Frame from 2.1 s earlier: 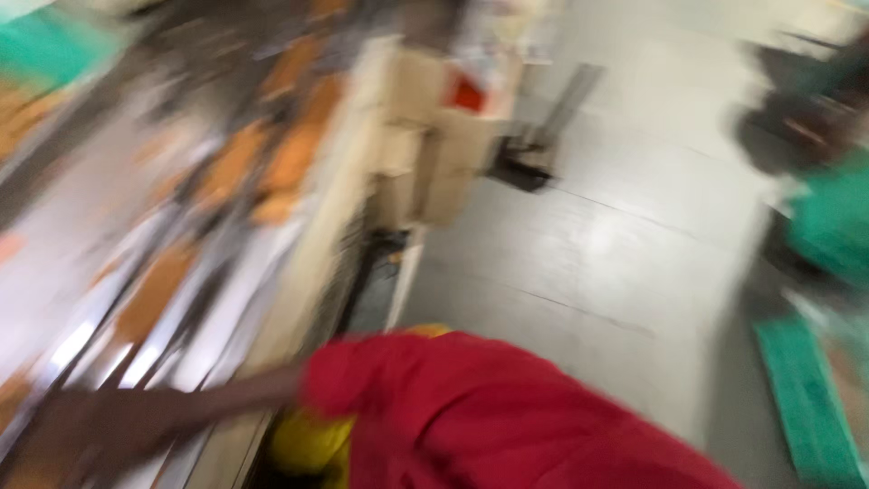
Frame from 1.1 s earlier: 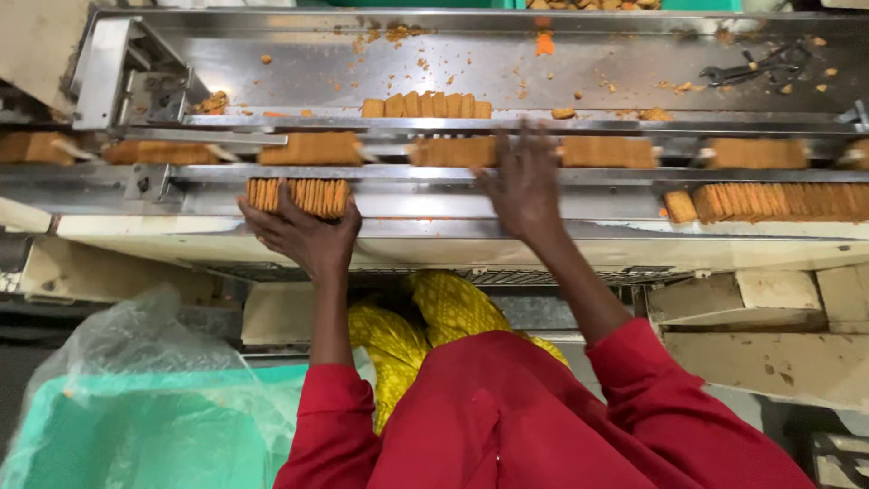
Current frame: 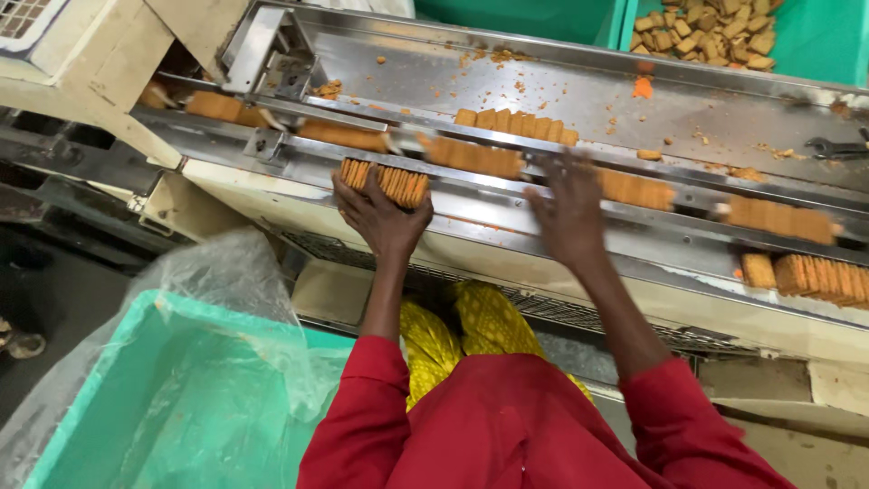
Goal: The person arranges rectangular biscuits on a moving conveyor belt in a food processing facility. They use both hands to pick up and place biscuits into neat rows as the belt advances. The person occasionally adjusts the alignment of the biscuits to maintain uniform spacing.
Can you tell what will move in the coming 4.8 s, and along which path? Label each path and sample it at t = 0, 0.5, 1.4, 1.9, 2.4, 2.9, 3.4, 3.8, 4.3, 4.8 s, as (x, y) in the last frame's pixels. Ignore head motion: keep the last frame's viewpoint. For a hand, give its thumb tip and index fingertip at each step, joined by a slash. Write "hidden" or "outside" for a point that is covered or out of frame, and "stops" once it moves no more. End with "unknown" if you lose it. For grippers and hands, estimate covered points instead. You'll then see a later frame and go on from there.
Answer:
right hand: (527, 195)/(544, 158) (547, 186)/(583, 158) (489, 196)/(512, 153) (478, 186)/(496, 146) (515, 193)/(542, 154) (512, 189)/(535, 152) (444, 193)/(467, 150) (496, 198)/(520, 158) (555, 199)/(572, 184) (463, 179)/(476, 144)

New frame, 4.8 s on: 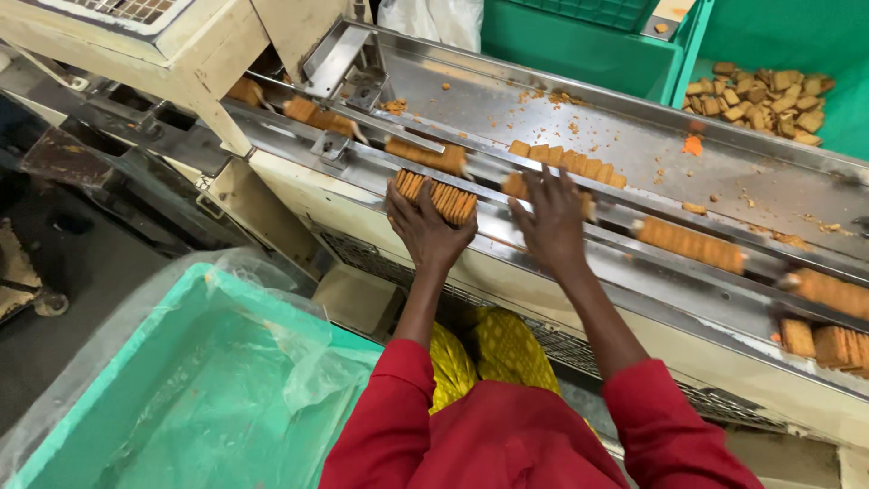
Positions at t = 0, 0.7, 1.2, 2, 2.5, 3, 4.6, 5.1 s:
right hand: (512, 203)/(529, 173) (550, 215)/(584, 184) (517, 209)/(549, 179) (618, 242)/(663, 217) (570, 224)/(591, 195) (509, 217)/(542, 182) (588, 270)/(621, 241) (764, 322)/(822, 326)

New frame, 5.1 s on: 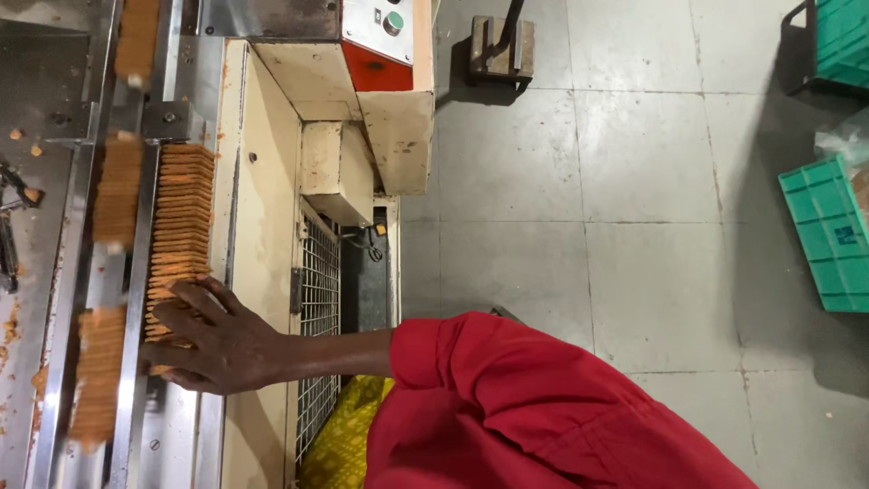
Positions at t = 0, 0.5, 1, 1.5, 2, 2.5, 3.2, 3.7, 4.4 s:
stack of rectangular biscuits: (174, 323) (191, 293) (184, 251) (179, 248) (168, 422) (165, 439) outside outside outside
right hand: (166, 382)/(140, 354) (193, 329)/(166, 290) (192, 312)/(148, 237) (191, 313)/(162, 238) (181, 485)/(135, 416) outside/(137, 464) outside outside outside

